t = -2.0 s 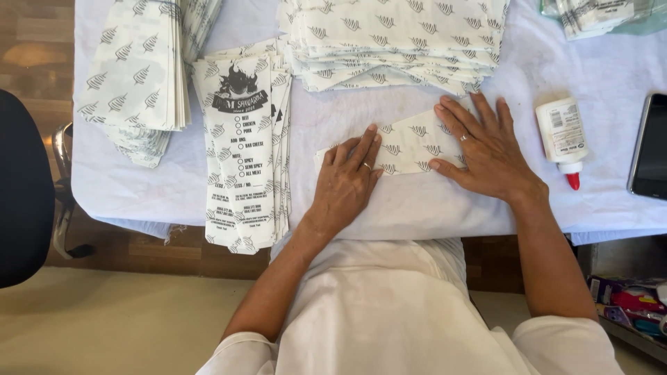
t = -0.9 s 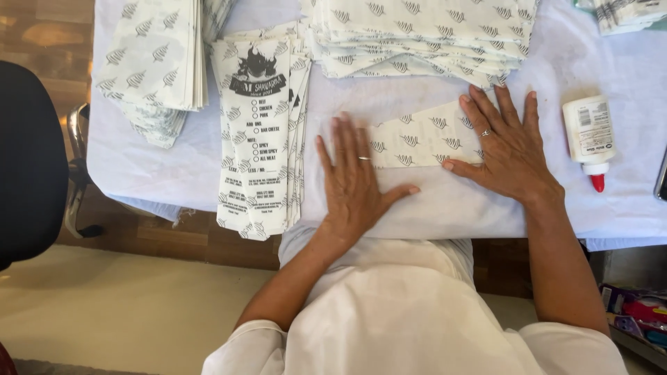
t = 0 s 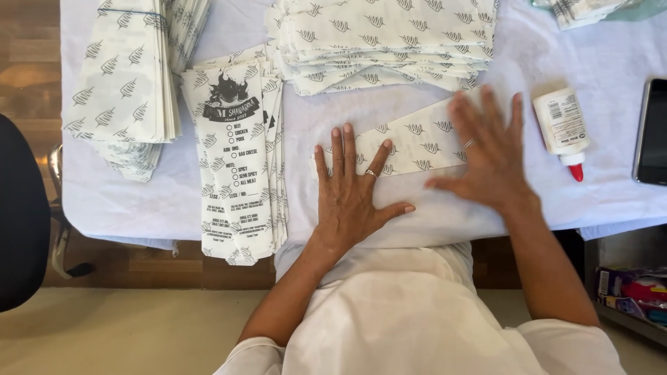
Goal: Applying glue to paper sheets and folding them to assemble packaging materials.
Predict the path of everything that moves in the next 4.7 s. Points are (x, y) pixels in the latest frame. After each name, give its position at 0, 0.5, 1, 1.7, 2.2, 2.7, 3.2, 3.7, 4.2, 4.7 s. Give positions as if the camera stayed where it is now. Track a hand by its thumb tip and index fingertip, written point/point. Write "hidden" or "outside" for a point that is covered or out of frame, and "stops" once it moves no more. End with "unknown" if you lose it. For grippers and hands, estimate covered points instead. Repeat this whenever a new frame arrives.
white glue bottle with red cap: (562, 127) (562, 127) (562, 127) (562, 127) (562, 127) (562, 127) (562, 127) (562, 127) (562, 127) (601, 130)
printed tapered paper wrapper: (412, 143) (419, 138) (418, 139) (412, 187) (223, 136) (226, 156) stops
printed tapered paper wrapper: hidden hidden hidden hidden (368, 31) (412, 114) outside (386, 48) (396, 130) (405, 131)
printed tapered paper wrapper: hidden hidden hidden hidden hidden (410, 68) outside outside hidden hidden
left hand: (416, 208)/(390, 139) (414, 207)/(397, 143) (411, 215)/(392, 146) (382, 217)/(379, 215) (221, 162)/(180, 149) (331, 150)/(335, 142) (345, 168)/(343, 164) (340, 159)/(341, 155) (381, 166)/(372, 152) (378, 157)/(378, 153)
right hand: (422, 186)/(455, 104) (479, 200)/(512, 144) (444, 148)/(463, 89) (403, 75)/(391, 27) (384, 50)/(379, 23) (413, 126)/(405, 121) outside (395, 43)/(393, 37) (566, 138)/(601, 108) (569, 147)/(598, 118)

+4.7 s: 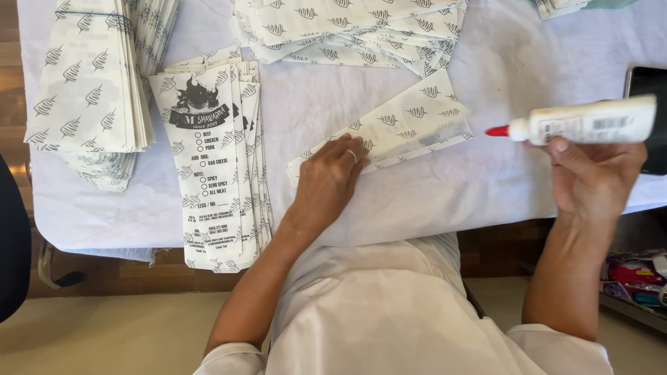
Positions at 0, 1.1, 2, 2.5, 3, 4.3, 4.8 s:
white glue bottle with red cap: (584, 123) (534, 119) (347, 166) (543, 105) stops
left hand: (362, 158)/(362, 153) (350, 134)/(345, 145) (335, 123)/(340, 129) (365, 172)/(360, 164) (322, 186)/(324, 181) (374, 152)/(363, 152) (314, 177)/(299, 145)
right hand: (554, 140)/(581, 109) (525, 123)/(550, 118) (348, 176)/(364, 158) (545, 91)/(565, 77) (440, 144)/(435, 146) (402, 152)/(419, 152) (422, 146)/(430, 77)

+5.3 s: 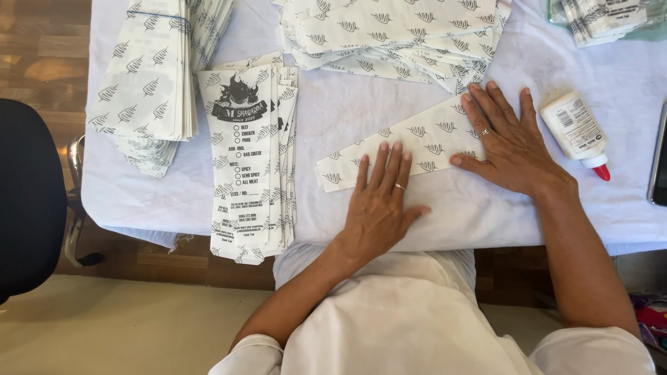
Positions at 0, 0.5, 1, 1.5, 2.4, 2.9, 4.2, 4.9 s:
white glue bottle with red cap: (574, 129) (574, 129) (574, 129) (574, 129) (625, 124) (473, 148) (382, 158) (565, 136)
printed tapered paper wrapper: (415, 143) (415, 143) (421, 210) (254, 155) (240, 159) stops
printed tapered paper wrapper: (401, 21) (401, 21) (401, 21) (405, 79) (421, 132) (425, 128) (423, 110) (416, 137)
left hand: (430, 205)/(409, 155) (430, 220)/(410, 163) (389, 230)/(404, 227) (241, 176)/(218, 162) (377, 158)/(374, 153) (364, 142)/(365, 143) (352, 125)/(357, 130) (373, 168)/(370, 172)
right hand: (452, 158)/(464, 94) (488, 129)/(477, 93) (481, 46)/(477, 29) (422, 96)/(425, 95) (607, 128)/(642, 112) (457, 161)/(486, 142) (384, 169)/(403, 151) (574, 127)/(589, 103)

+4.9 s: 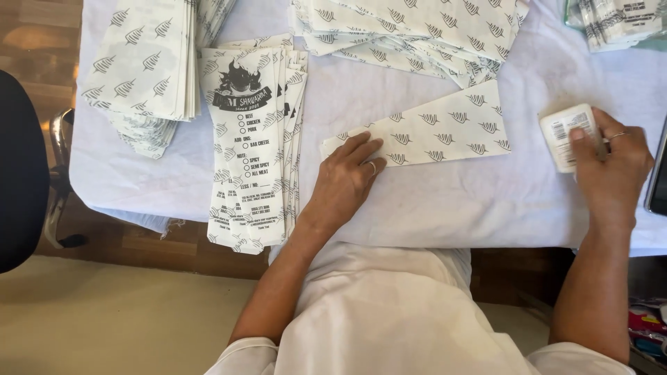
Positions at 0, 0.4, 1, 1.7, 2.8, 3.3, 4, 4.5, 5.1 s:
white glue bottle with red cap: (574, 141) (592, 142) (592, 142) (592, 142) (592, 142) (592, 142) (592, 149) (503, 166) (576, 157)
printed tapered paper wrapper: (425, 133) (423, 135) (415, 137) (421, 135) (428, 190) (262, 147) (257, 153) stops
printed tapered paper wrapper: hidden hidden hidden hidden (430, 12) (421, 66) (438, 138) stops
left hand: (378, 162)/(375, 166) (371, 163)/(382, 161) (371, 177)/(388, 165) (433, 152)/(420, 113) (407, 221)/(394, 229) (236, 162)/(208, 142) (388, 173)/(387, 161) (372, 146)/(372, 148) (372, 147)/(371, 149)
right hand: (579, 132)/(596, 110) (467, 161)/(462, 158) (435, 148)/(428, 109) (437, 159)/(433, 104) (505, 96)/(514, 76) (460, 86)/(442, 80) (576, 150)/(610, 133) (499, 170)/(523, 155) (576, 156)/(605, 152)

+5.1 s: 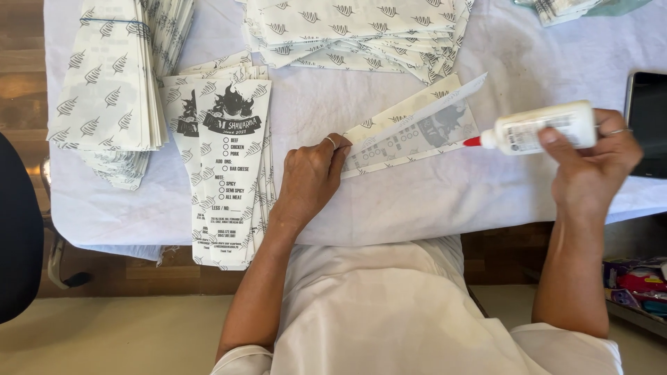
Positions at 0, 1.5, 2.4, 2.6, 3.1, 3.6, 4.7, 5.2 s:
white glue bottle with red cap: (538, 130) (367, 154) (528, 113) (528, 113) (528, 113) (528, 113) (528, 113) (597, 110)
printed tapered paper wrapper: (406, 130) (409, 107) (394, 136) (392, 136) (395, 137) (398, 131) (233, 149) (227, 164)
left hand: (342, 148)/(341, 150) (334, 142)/(338, 137) (344, 193)/(356, 168) (315, 203)/(323, 179) (389, 155)/(378, 123) (404, 198)/(369, 133) (248, 169)/(251, 144) (358, 158)/(355, 152)
right hand: (542, 128)/(569, 121) (393, 148)/(406, 127) (435, 177)/(425, 149) (454, 171)/(447, 146) (390, 149)/(384, 118) (440, 115)/(474, 69) (527, 126)/(510, 98) (591, 119)/(613, 97)

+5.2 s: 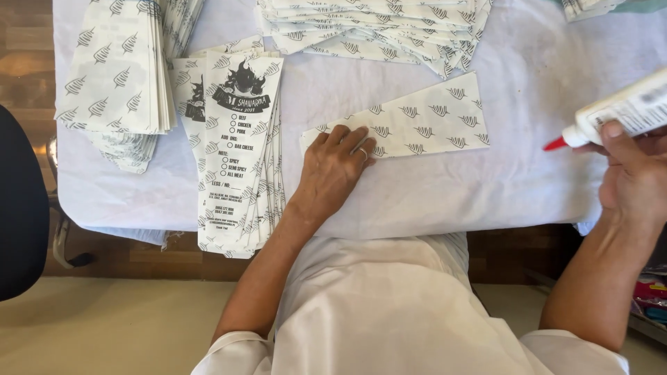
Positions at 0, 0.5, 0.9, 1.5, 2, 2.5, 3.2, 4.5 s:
white glue bottle with red cap: (620, 112) (457, 137) (538, 135) (504, 135) (383, 142) (467, 117) (536, 119) (536, 119)
printed tapered paper wrapper: (404, 123) (402, 123) (413, 125) (409, 129) (419, 109) (400, 128) stops
left hand: (368, 152)/(364, 146) (353, 133)/(358, 129) (363, 129)/(350, 132) (360, 119)/(352, 128) (358, 116)/(357, 117) (351, 151)/(354, 144) (342, 171)/(358, 156) (408, 168)/(361, 112)
right hand: (610, 121)/(634, 100) (439, 154)/(470, 131) (518, 144)/(553, 129) (489, 145)/(522, 129) (377, 155)/(397, 133) (488, 117)/(529, 90) (431, 174)/(432, 151) (433, 150)/(439, 84)

